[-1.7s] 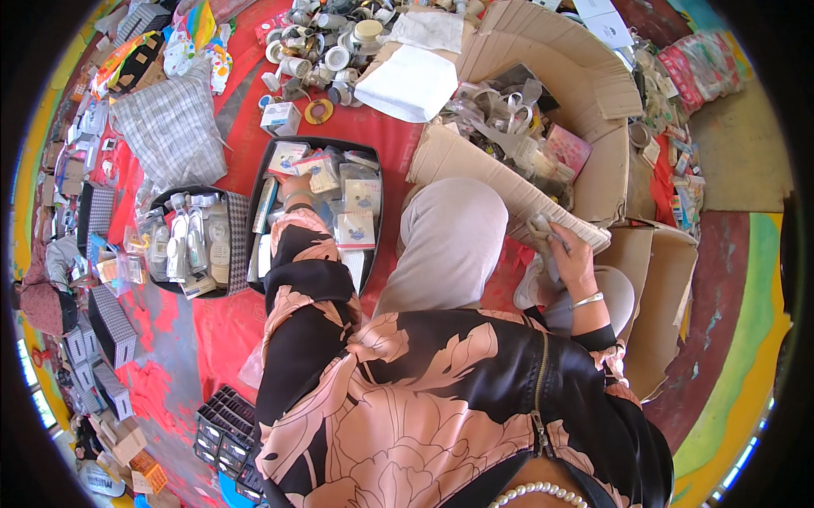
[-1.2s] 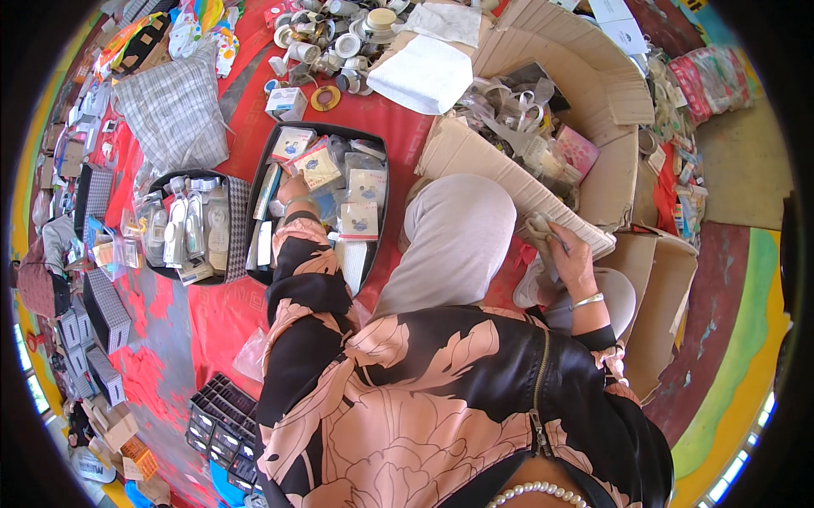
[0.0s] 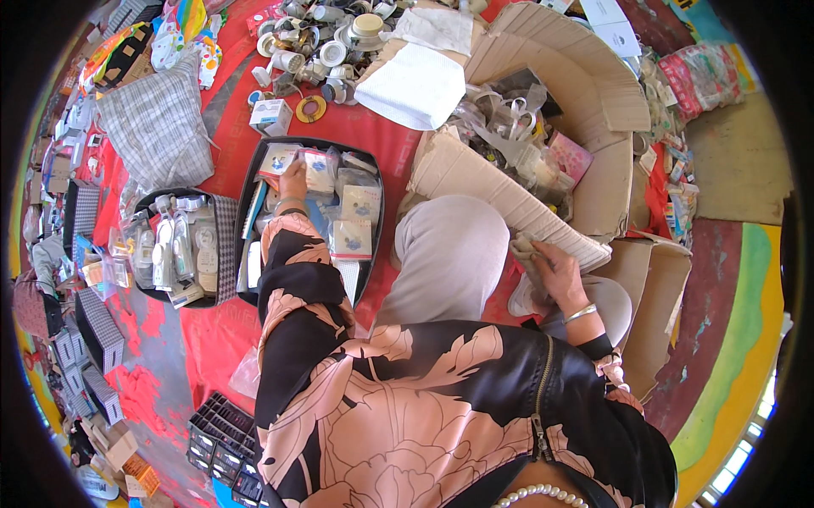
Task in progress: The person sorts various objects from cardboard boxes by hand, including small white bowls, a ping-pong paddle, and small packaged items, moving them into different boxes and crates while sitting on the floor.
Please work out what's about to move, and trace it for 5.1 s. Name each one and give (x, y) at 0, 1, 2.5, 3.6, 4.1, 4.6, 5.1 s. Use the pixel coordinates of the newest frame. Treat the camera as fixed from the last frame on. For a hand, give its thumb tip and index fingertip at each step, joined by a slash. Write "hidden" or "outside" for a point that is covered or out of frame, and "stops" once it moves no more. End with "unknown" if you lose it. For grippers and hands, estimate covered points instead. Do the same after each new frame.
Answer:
gray wiping cloth: (525, 250) (522, 251) hidden (518, 252) (517, 254) (517, 255) (526, 305)
white packet with blue logo and red stripe: (279, 160) (302, 170) (315, 169) (323, 164) (328, 163) (338, 166) (409, 180)
cream packet in clear wrap: (317, 169) (314, 190) hidden hidden hidden hidden hidden
left hand: (304, 164)/(303, 160) (289, 170)/(286, 165) (307, 175)/(294, 176) (311, 167)/(303, 171) (322, 165)/(301, 149) (330, 182)/(307, 167) (309, 132)/(298, 121)

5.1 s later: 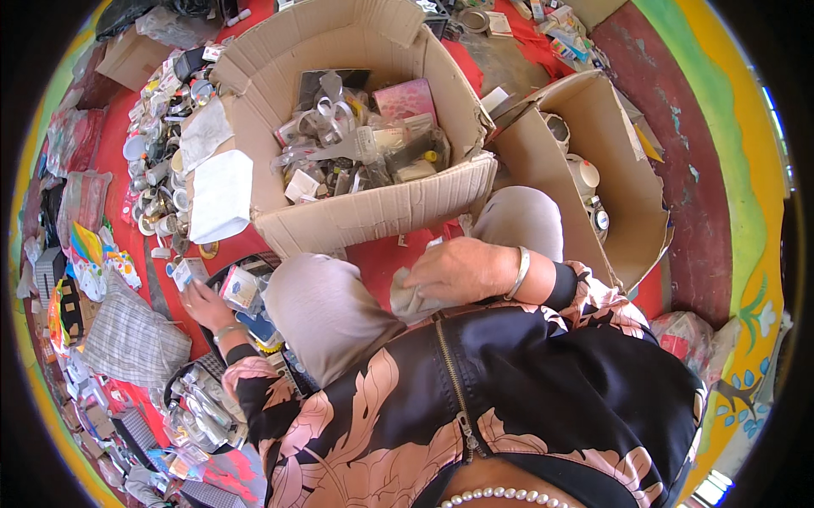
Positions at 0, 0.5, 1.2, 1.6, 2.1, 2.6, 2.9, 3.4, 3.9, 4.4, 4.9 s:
gray wiping cloth: (410, 296) (431, 255) (442, 246) (439, 253) (437, 257) (436, 251) (520, 199) (473, 138) (427, 145) (445, 143) (447, 152)
silver foil pouch with barcode: hidden hidden (350, 100) (422, 57) (513, 61) (511, 45) (504, 39) (440, 42) (407, 65) (419, 62) (410, 80)
left hand: (202, 282)/(192, 280) (357, 115)/(358, 108) (329, 103)/(334, 99) (389, 60)/(393, 55) (479, 68)/(490, 75) (490, 61)/(488, 67) (479, 64)/(475, 75) (369, 76)/(367, 57) (368, 90)/(367, 79) (370, 102)/(371, 83) (377, 98)/(378, 94)
right hand: (427, 294)/(408, 286) (454, 266)/(444, 254) (468, 265)/(448, 247) (460, 268)/(442, 248) (457, 269)/(446, 256) (454, 261)/(447, 248) (521, 162)/(502, 149) (460, 79)/(447, 83) (412, 106)/(406, 114) (436, 82)/(427, 91) (431, 94)/(424, 107)

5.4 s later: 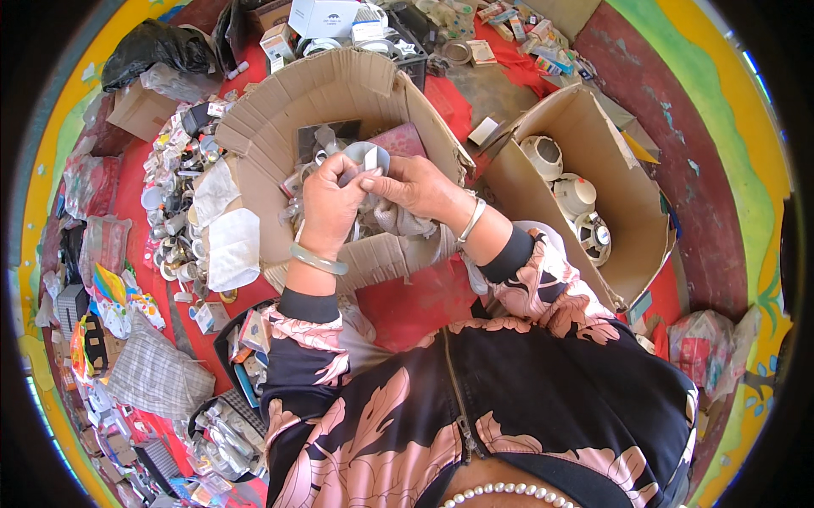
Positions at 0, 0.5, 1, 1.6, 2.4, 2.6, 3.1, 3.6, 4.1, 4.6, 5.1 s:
gray wiping cloth: (407, 218) (415, 200) (472, 130) (506, 116) (479, 105) (450, 89) (322, 136) (419, 119) (345, 158) (409, 128) (348, 168)
white wall switch in clear plastic bag: hidden hidden hidden hidden (300, 121) (320, 152) (326, 175) (351, 188) (366, 218) (373, 222) (350, 226)
left hand: (370, 171)/(351, 185) (355, 169)/(343, 178) (334, 170)/(335, 176) (371, 196)/(363, 192) (269, 134)/(287, 116) (264, 160)/(298, 125) (286, 163)/(328, 132) (331, 170)/(342, 149) (365, 196)/(372, 182) (371, 213)/(380, 203) (348, 200)/(360, 188)
right hand: (366, 181)/(378, 182) (399, 161)/(404, 164) (500, 83)/(479, 78) (545, 85)/(527, 77) (526, 71)/(505, 64) (484, 74)/(483, 54) (322, 173)/(311, 137) (432, 84)/(417, 90) (345, 180)/(367, 162) (401, 110)/(406, 110) (343, 180)/(353, 163)

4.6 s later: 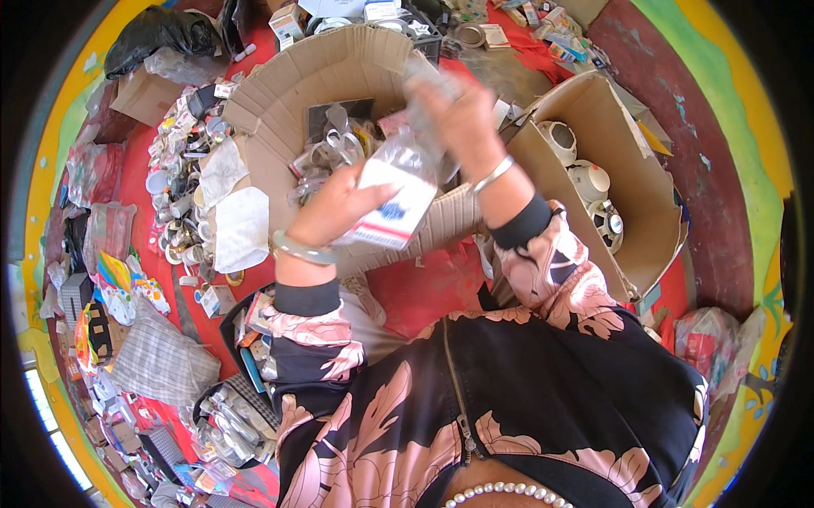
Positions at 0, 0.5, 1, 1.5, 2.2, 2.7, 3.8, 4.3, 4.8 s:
gray wiping cloth: (430, 102) (366, 140) (454, 102) (396, 136) (366, 118) (345, 181) (387, 126) (389, 151) (365, 134)
white wall switch in clear plastic bag: (392, 197) (367, 201) (369, 213) (357, 184) (359, 185) (290, 145) (338, 111) (286, 142) (341, 175)
left hand: (390, 187)/(399, 178) (366, 173)/(378, 162) (359, 190)/(369, 178) (348, 166)/(356, 150) (310, 127)/(346, 115) (239, 150)/(273, 118) (289, 133)/(311, 117) (223, 160)/(278, 107) (391, 194)/(393, 155)
right hand: (423, 83)/(427, 84) (362, 152)/(371, 136) (449, 70)/(451, 74) (383, 133)/(367, 118) (354, 151)/(345, 97) (362, 216)/(337, 187) (379, 142)/(379, 107) (396, 165)/(381, 131) (366, 152)/(354, 119)

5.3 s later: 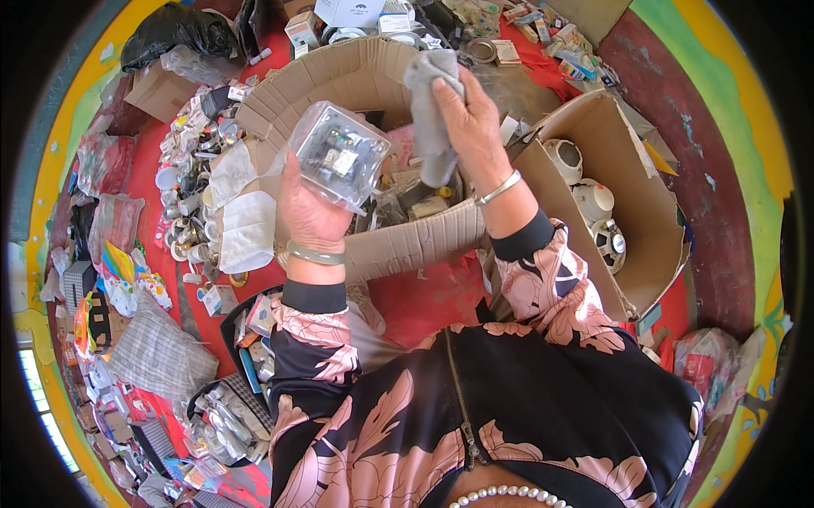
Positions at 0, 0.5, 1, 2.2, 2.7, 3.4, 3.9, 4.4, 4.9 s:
gray wiping cloth: (432, 108) (343, 170) (430, 152) (387, 165) (454, 148) (436, 145) (416, 176) (441, 147) (415, 186)
white wall switch in clear plastic bag: (340, 155) (308, 155) (320, 151) (380, 220) (418, 152) (367, 138) (370, 167) (383, 181) (384, 212)
left hand: (295, 154)/(336, 116) (271, 165)/(305, 136) (301, 154)/(311, 117) (389, 210)/(397, 187) (386, 194)/(397, 142) (335, 147)/(359, 122) (386, 161)/(394, 148) (331, 170)/(365, 147) (395, 194)/(395, 164)
right hand: (428, 89)/(430, 71) (345, 204)/(329, 169) (460, 91)/(436, 89) (398, 174)/(377, 128) (460, 86)/(447, 93) (450, 94)/(436, 104) (397, 130)/(386, 123) (440, 99)/(420, 107) (383, 160)/(377, 157)

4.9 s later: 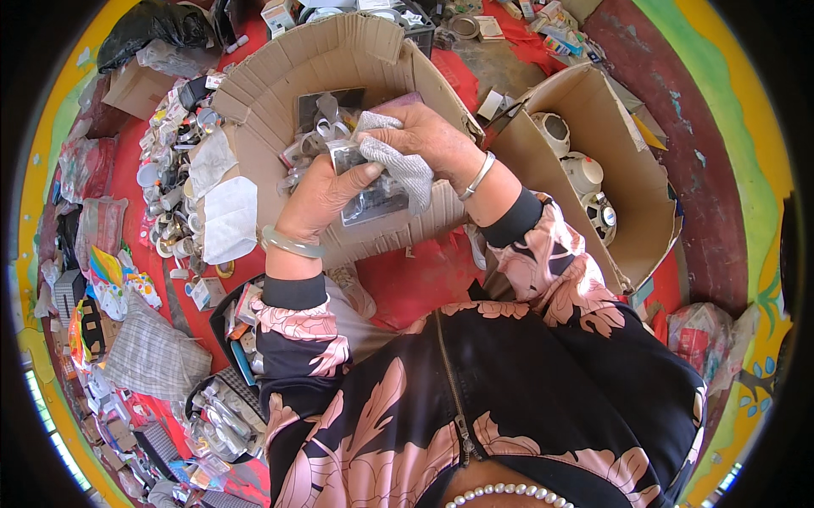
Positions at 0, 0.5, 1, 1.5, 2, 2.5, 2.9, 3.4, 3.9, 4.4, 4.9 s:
gray wiping cloth: (397, 159) (438, 113) (419, 132) (424, 125) (402, 135) (473, 90) (398, 135) (431, 114) (423, 127) (426, 184) (470, 213)
white wall switch in clear plastic bag: (366, 188) (396, 123) (357, 126) (355, 128) (365, 157) (333, 127) (351, 135) (345, 125) (352, 109) (372, 243) (251, 384)
left hand: (376, 167)/(376, 138) (384, 165)/(384, 139) (321, 122)/(341, 106) (317, 127)/(342, 110) (345, 128)/(370, 119) (272, 131)/(308, 113) (303, 125)/(341, 111) (288, 132)/(316, 114) (292, 127)/(336, 101) (325, 223)/(370, 197) (225, 396)/(230, 366)
right hand: (362, 133)/(356, 131) (438, 67)/(422, 69) (406, 86)/(392, 92) (433, 63)/(418, 77) (377, 108)/(380, 107) (492, 48)/(465, 48) (381, 101)/(378, 107) (432, 71)/(416, 80) (422, 85)/(405, 87) (385, 152)/(392, 148) (462, 151)/(448, 161)

